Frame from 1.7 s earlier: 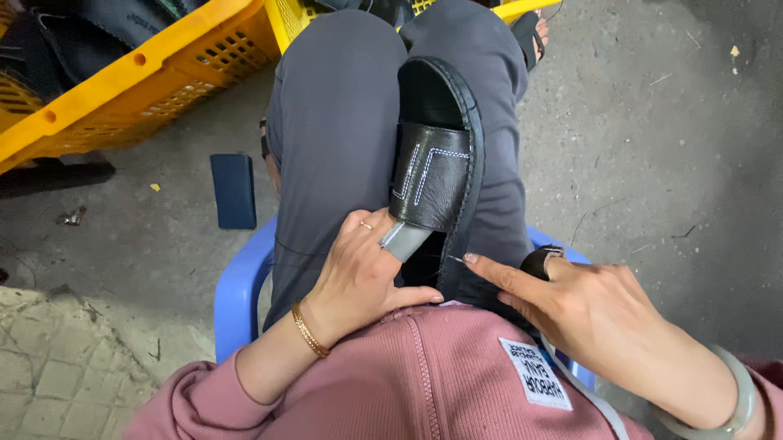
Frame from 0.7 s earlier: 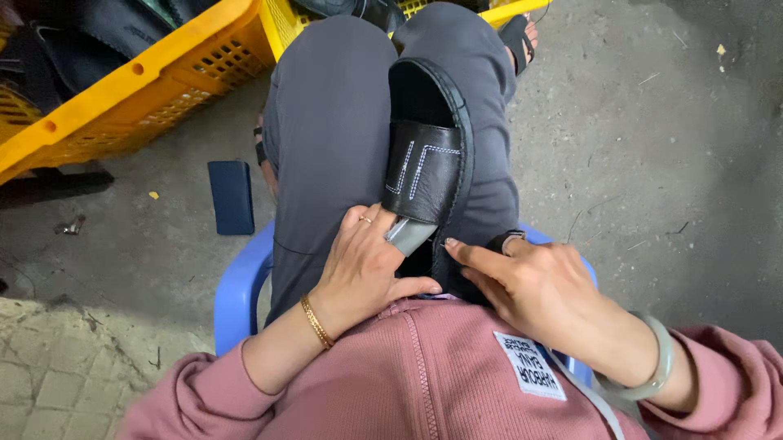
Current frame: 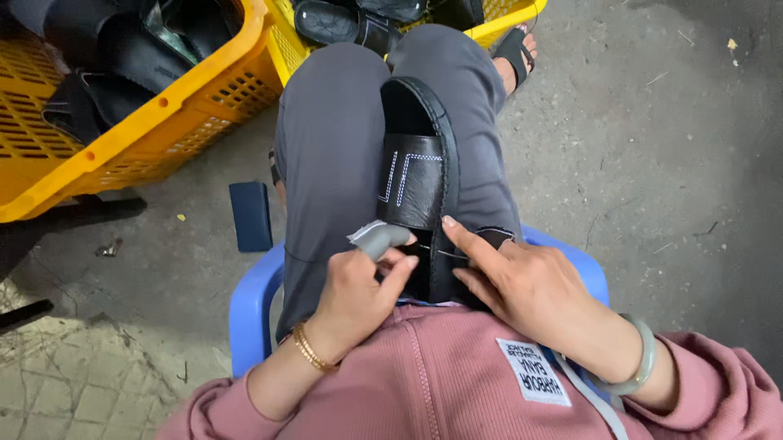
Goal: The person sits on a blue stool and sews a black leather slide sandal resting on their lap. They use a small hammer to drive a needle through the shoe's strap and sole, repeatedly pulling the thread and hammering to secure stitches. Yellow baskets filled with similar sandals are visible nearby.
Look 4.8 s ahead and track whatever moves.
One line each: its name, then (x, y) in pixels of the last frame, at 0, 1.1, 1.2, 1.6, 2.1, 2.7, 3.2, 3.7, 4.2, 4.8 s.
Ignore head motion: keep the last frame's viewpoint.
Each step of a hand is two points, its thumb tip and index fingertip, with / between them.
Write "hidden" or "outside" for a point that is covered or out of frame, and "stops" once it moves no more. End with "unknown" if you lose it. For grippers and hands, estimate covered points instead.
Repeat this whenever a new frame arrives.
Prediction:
wooden-handled stitching awl: (475, 260) (554, 301) (573, 279) (496, 266) (497, 258) (495, 264) (493, 266) (488, 285) (490, 265) (492, 241)
thin black sewing thread: hidden hidden hidden hidden (440, 258) (418, 280) (436, 259) (430, 269) (428, 253) (433, 243)
left hand: (411, 260)/(414, 242) (424, 252)/(416, 255) (412, 246)/(385, 266) (394, 261)/(367, 259) (407, 306)/(399, 298) (407, 288)/(408, 292) (415, 275)/(421, 273) (437, 262)/(437, 263) (412, 257)/(413, 243) (426, 248)/(418, 249)
right hand: (463, 275)/(451, 224) (539, 300)/(528, 317) (552, 282)/(548, 296) (457, 266)/(459, 263) (462, 258)/(464, 266) (453, 269)/(454, 273) (451, 264)/(449, 267) (451, 285)/(439, 275) (602, 199)/(604, 162) (448, 244)/(449, 243)

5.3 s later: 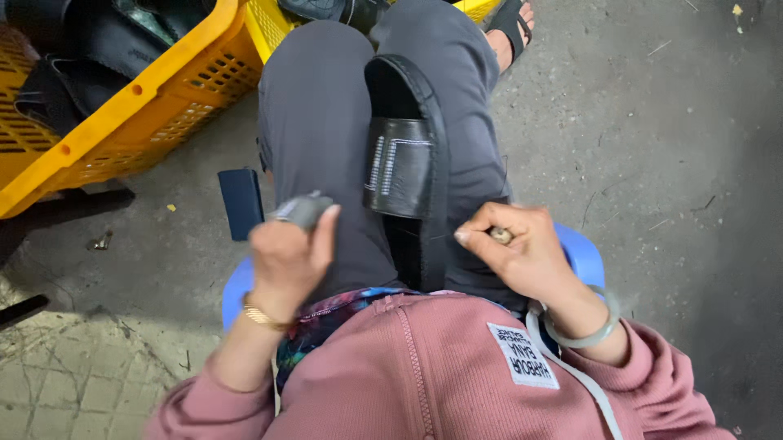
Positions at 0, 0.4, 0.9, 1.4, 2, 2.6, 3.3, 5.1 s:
wooden-handled stitching awl: (500, 233) (485, 239) (491, 238) (497, 237) (467, 245) (461, 241) (465, 243) hidden
thin black sewing thread: (398, 235) (438, 248) (431, 238) (395, 232) (304, 222) (304, 222) (396, 233) (568, 190)
left hand: (347, 218)/(324, 235) (405, 295)/(393, 306) (416, 257)/(393, 260) (266, 205)/(264, 206) (414, 241)/(405, 239) (417, 244)/(411, 244) (387, 243)/(386, 230) (456, 255)/(414, 170)
right hand: (461, 236)/(466, 241) (467, 225)/(471, 252) (453, 220)/(457, 252) (508, 260)/(486, 228) (485, 268)/(450, 232) (471, 260)/(441, 230) (467, 254)/(446, 213) (730, 218)/(711, 192)

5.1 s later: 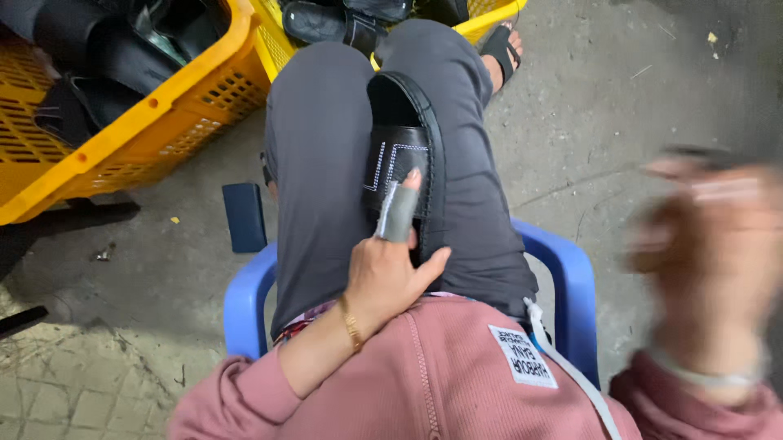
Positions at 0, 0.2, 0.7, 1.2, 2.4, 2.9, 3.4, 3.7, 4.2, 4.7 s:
black leather slide sandal: (405, 175) (406, 174) (373, 177) (367, 193) (362, 189) (365, 183) (366, 183) (360, 179) (361, 182) (366, 188)
wooden-handled stitching awl: hidden (499, 252) (502, 279) (430, 276) (409, 245) (419, 241) (411, 232) (405, 230) (412, 236) (401, 233)
thin black sewing thread: (551, 193) hidden hidden hidden hidden hidden hidden hidden (285, 249) (319, 236)
left hand: (449, 257)/(409, 176) (465, 253)/(425, 219) (412, 252)/(386, 153) (361, 248)/(338, 174) (363, 270)/(325, 226) (382, 262)/(360, 240) (386, 255)/(368, 226) (380, 250)/(363, 225) (376, 266)/(359, 254) (317, 259)/(295, 233)
right hand: (697, 218)/(679, 194) (465, 253)/(481, 253) (484, 220)/(483, 247) (378, 203)/(389, 230) (417, 269)/(386, 236) (429, 254)/(387, 216) (420, 237)/(379, 212) (414, 239)/(376, 210) (413, 252)/(386, 212) (402, 252)/(381, 203)

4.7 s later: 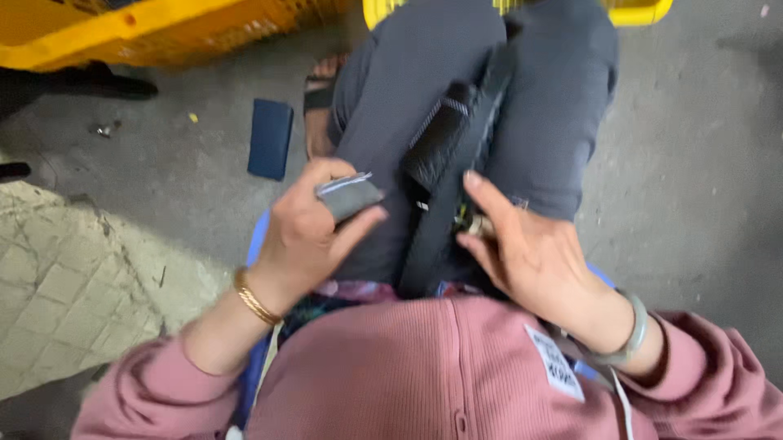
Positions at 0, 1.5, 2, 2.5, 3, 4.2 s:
black leather slide sandal: (456, 165) (456, 170) (465, 172) (457, 183) (456, 169) (458, 160)
wooden-handled stitching awl: (480, 225) (725, 299) (546, 258) (655, 233) (494, 250) (478, 224)
thin black sewing thread: (401, 203) (648, 217) (518, 219) (406, 221) hidden hidden
left hand: (397, 228)/(384, 193) (443, 241)/(419, 166) (455, 249)/(419, 158) (354, 207)/(374, 178) (450, 279)/(417, 222) (454, 257)/(411, 257)
right hand: (470, 243)/(471, 188) (713, 240)/(649, 232) (530, 253)/(518, 263) (631, 223)/(618, 225) (491, 269)/(472, 228) (477, 230)/(460, 194)

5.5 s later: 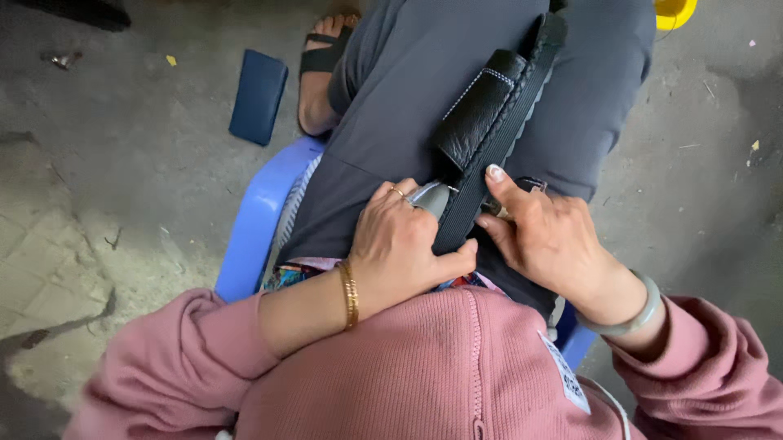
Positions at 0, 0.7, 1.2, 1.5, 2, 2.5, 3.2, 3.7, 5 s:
black leather slide sandal: (492, 134) (478, 148) (475, 144) (472, 152) (478, 155) (486, 140) (558, 147) (543, 133) (619, 147)
wooden-handled stitching awl: (494, 209) (490, 211) (563, 239) (530, 226) (541, 241) (611, 213) (723, 169) (697, 162) (777, 154)
left hand: (477, 242)/(427, 236) (421, 190)/(443, 161) (451, 237)/(456, 158) (477, 237)/(472, 153) (490, 228)/(494, 147) (492, 236)/(500, 143) (522, 271)/(550, 247) (649, 86)/(667, 62) (694, 264)/(686, 255)
right hand: (488, 222)/(493, 174) (473, 223)/(491, 163) (549, 248)/(523, 182) (562, 226)/(564, 168) (523, 235)/(524, 211) (558, 253)/(544, 264) (687, 143)/(723, 83) (663, 139)/(693, 104) (753, 133)/(756, 80)

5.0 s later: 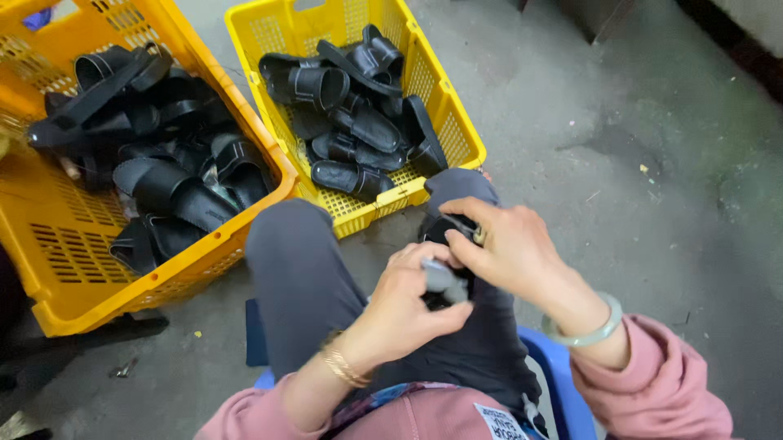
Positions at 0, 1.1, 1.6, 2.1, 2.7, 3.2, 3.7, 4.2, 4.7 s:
black leather slide sandal: (447, 257) (412, 285) (412, 285) (412, 285) (412, 285) (412, 285) (412, 285) (422, 276) (423, 271)
wooden-handled stitching awl: (480, 233) hidden (439, 348) (458, 318) (448, 348) (479, 323) (477, 311) (477, 307) (479, 304)
thin black sewing thread: hidden hidden hidden (353, 305) (394, 342) (347, 311) (364, 303) (407, 295) (407, 295)
left hand: (466, 308)/(458, 306) (411, 354)/(394, 352) (369, 353)/(362, 359) (337, 312)/(332, 309) (397, 351)/(395, 352) (301, 325)/(300, 321) (342, 292)/(336, 297) (438, 318)/(410, 228) (439, 316)/(413, 227)
right hand: (455, 234)/(446, 211) (407, 355)/(422, 343) (431, 352)/(452, 344) (451, 334)/(451, 311) (441, 363)/(452, 345) (476, 335)/(456, 309) (488, 319)/(458, 296) stops

